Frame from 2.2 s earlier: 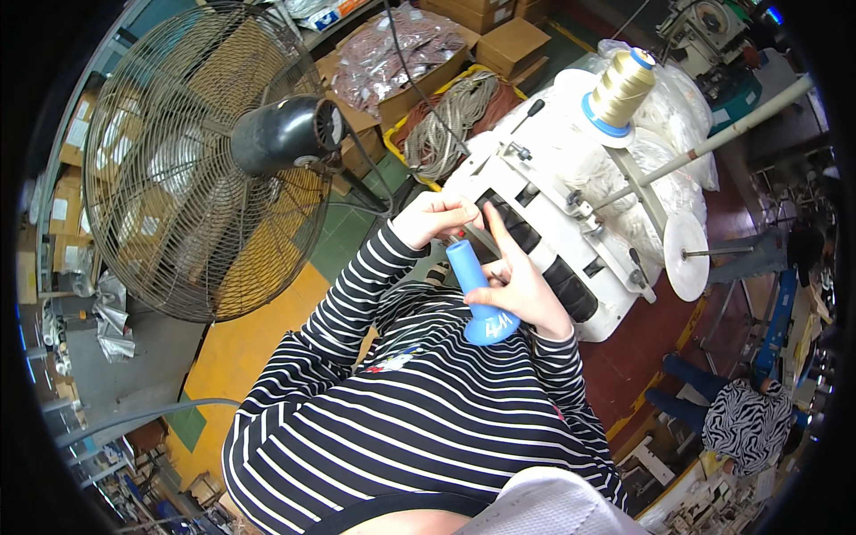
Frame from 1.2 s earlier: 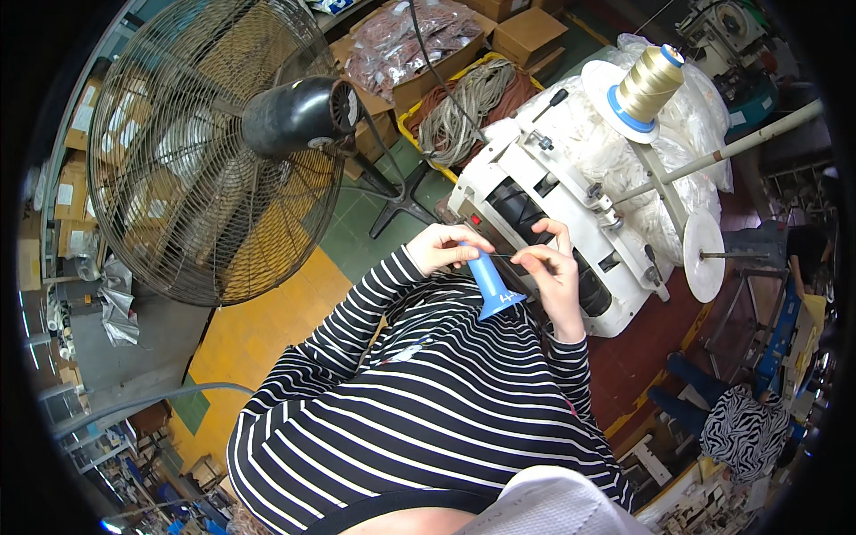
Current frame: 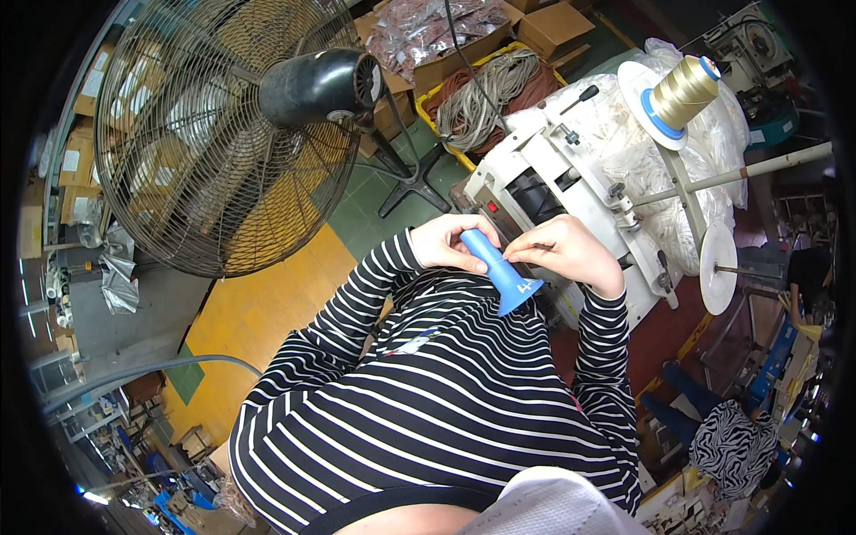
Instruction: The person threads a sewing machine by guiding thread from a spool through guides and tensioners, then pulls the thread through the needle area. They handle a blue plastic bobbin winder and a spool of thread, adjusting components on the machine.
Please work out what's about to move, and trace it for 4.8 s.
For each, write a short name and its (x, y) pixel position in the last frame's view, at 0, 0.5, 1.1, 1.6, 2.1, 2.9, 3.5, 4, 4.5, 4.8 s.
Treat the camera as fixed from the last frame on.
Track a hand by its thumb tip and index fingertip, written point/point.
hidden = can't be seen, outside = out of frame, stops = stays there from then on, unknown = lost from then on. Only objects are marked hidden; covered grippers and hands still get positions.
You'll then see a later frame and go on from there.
empty blue plastic spool: (500, 272) (502, 241) (470, 151) (518, 238) (509, 246) (472, 171) (460, 140) (488, 257) (468, 232) (453, 155)
left hand: (484, 270)/(497, 247) (479, 241)/(485, 210) (458, 170)/(446, 139) (496, 235)/(503, 215) (482, 243)/(495, 220) (459, 193)/(459, 162) (445, 157)/(432, 134) (465, 252)/(475, 227) (450, 235)/(449, 211) (416, 166)/(418, 150)
right hand: (518, 259)/(512, 253) (527, 232)/(517, 231) (512, 262)/(506, 255) (556, 201)/(549, 190) (579, 190)/(570, 181) (501, 269)/(500, 264) (481, 239)/(478, 232) (509, 181)/(505, 178) (516, 186)/(513, 186) (477, 222)/(474, 218)

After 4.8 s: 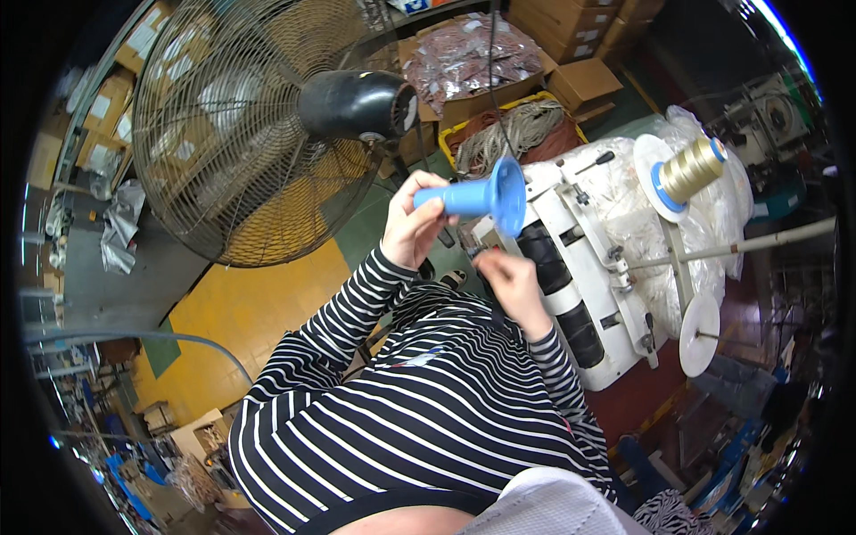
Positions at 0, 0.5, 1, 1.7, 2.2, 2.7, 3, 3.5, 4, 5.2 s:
empty blue plastic spool: (473, 198) (491, 288) (478, 271) (485, 267) (484, 218) (504, 210) (475, 306) (493, 271) (500, 277) (579, 230)
left hand: (439, 202)/(442, 187) (472, 278)/(479, 258) (464, 263)/(465, 246) (463, 276)/(466, 251) (462, 240)/(463, 213) (479, 241)/(466, 205) (450, 296)/(462, 279) (476, 267)/(482, 252) (484, 273)/(492, 262) (567, 218)/(581, 197)
right hand: (482, 262)/(480, 259) (516, 228)/(515, 222) (530, 248)/(528, 248) (543, 235)/(540, 232) (482, 324)/(481, 319) (469, 301)/(466, 295) (535, 252)/(531, 250) (530, 263)/(525, 264) (519, 286)/(518, 283) (572, 245)/(588, 226)

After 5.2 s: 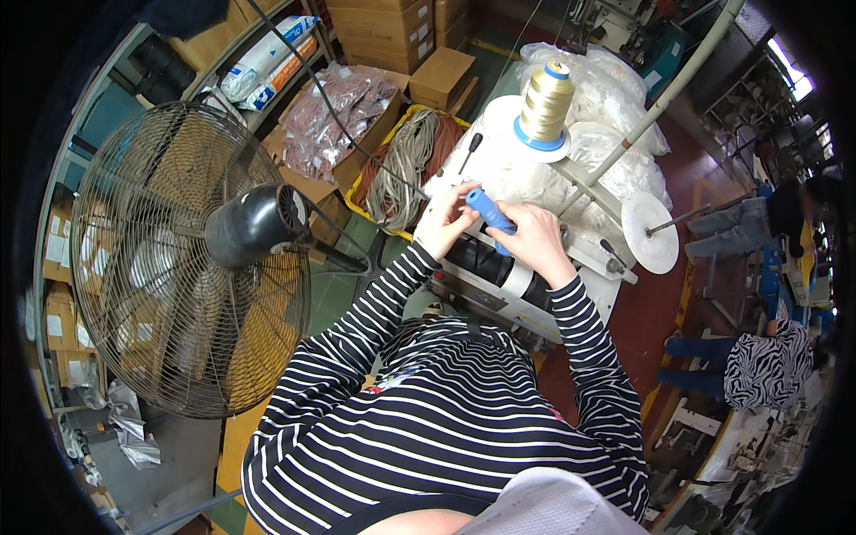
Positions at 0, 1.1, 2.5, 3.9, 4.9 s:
empty blue plastic spool: (492, 217) (501, 204) (489, 253) stops
gold thread cone with blue base: (546, 106) (546, 106) (546, 106) (646, 227) (559, 349)
small black thread snips: hidden hidden hidden (703, 288) (625, 376)
left hand: (475, 214)/(476, 188) (482, 206)/(485, 188) (458, 162)/(462, 170) (525, 239)/(551, 85) (550, 305)/(551, 302)
right hand: (492, 234)/(496, 209) (522, 220)/(523, 202) (564, 304)/(565, 296) (662, 267)/(709, 198) (566, 384)/(618, 337)

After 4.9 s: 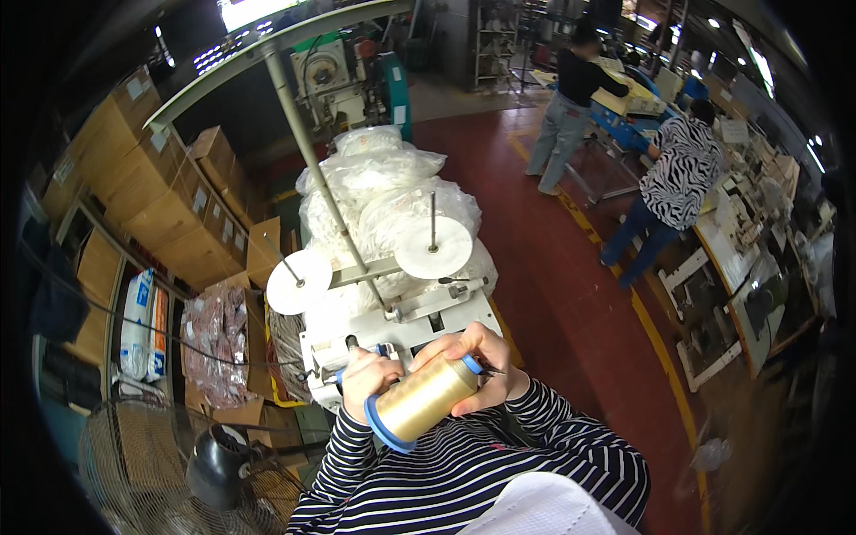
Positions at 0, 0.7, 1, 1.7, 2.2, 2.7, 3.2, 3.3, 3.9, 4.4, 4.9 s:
gold thread cone with blue base: (424, 400) (401, 292) (379, 357) (281, 237) (270, 208) (269, 235) (275, 232) (274, 234) (281, 243) (288, 257) (293, 242)
small black thread snips: (490, 370) (436, 346) (410, 333) hidden hidden hidden (278, 187) (277, 187) (286, 196) (307, 210) (327, 223)
left hand: (405, 375)/(400, 373) (385, 341)/(383, 337) (336, 338)/(341, 324) (262, 262)/(276, 235) (248, 250)/(255, 221) (290, 343)/(303, 341) (313, 367)/(314, 363) (312, 366)/(313, 363) (351, 409)/(346, 398) (257, 284)/(244, 263) (310, 257)/(287, 232)
right hand: (451, 417)/(448, 357) (404, 311)/(423, 273) (391, 368)/(373, 304) (284, 257)/(338, 213) (260, 219)/(278, 171) (248, 230)/(265, 188) (250, 225)/(266, 184) (250, 224)/(266, 185) (259, 232)/(273, 198) (267, 243)/(278, 212) (305, 234)/(305, 202)

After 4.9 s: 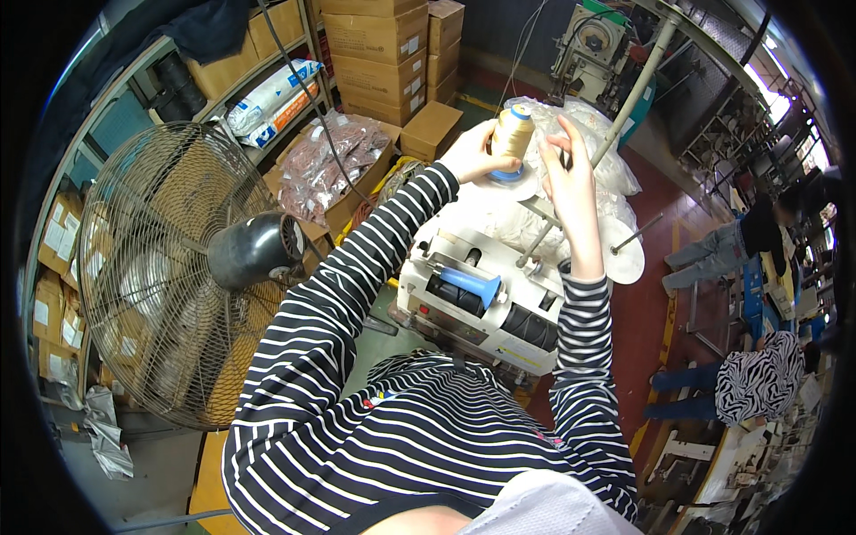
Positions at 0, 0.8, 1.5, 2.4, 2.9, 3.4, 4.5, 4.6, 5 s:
small black thread snips: (563, 156) (568, 205) (580, 258) (573, 334) (574, 341) hidden (559, 343) (557, 340) (542, 335)
left hand: (517, 166)/(508, 130) (519, 172)/(517, 132) (511, 177)/(511, 135) (389, 228)/(397, 222) (442, 347)/(436, 349) (454, 350)/(458, 344) (477, 335)/(476, 338) (470, 334)/(469, 335) (482, 328)/(478, 321)
right hand: (543, 147)/(557, 125) (543, 194)/(545, 178) (555, 246)/(555, 229) (555, 319)/(551, 310) (555, 326)/(548, 320) unknown

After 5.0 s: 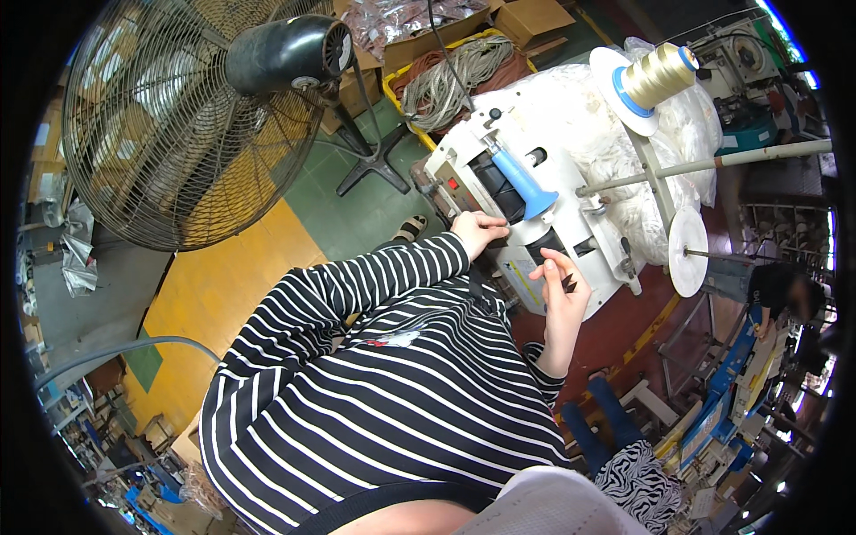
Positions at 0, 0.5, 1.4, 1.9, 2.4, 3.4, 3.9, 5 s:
small black thread snips: (568, 284) (568, 289) (563, 284) (540, 269) (498, 242) hidden hidden hidden
left hand: (505, 234)/(503, 224) (508, 224)/(509, 224) (491, 229)/(485, 225) (492, 238)/(488, 235) (470, 223)/(467, 223) (462, 212)/(462, 213) (482, 237)/(485, 241) (447, 196)/(454, 197)
right hand: (549, 260)/(543, 250) (551, 265)/(545, 255) (544, 263)/(540, 253) (521, 255)/(525, 239) (495, 240)/(485, 244) (494, 222)/(491, 241) (473, 246)/(476, 256) (494, 300)/(497, 297)

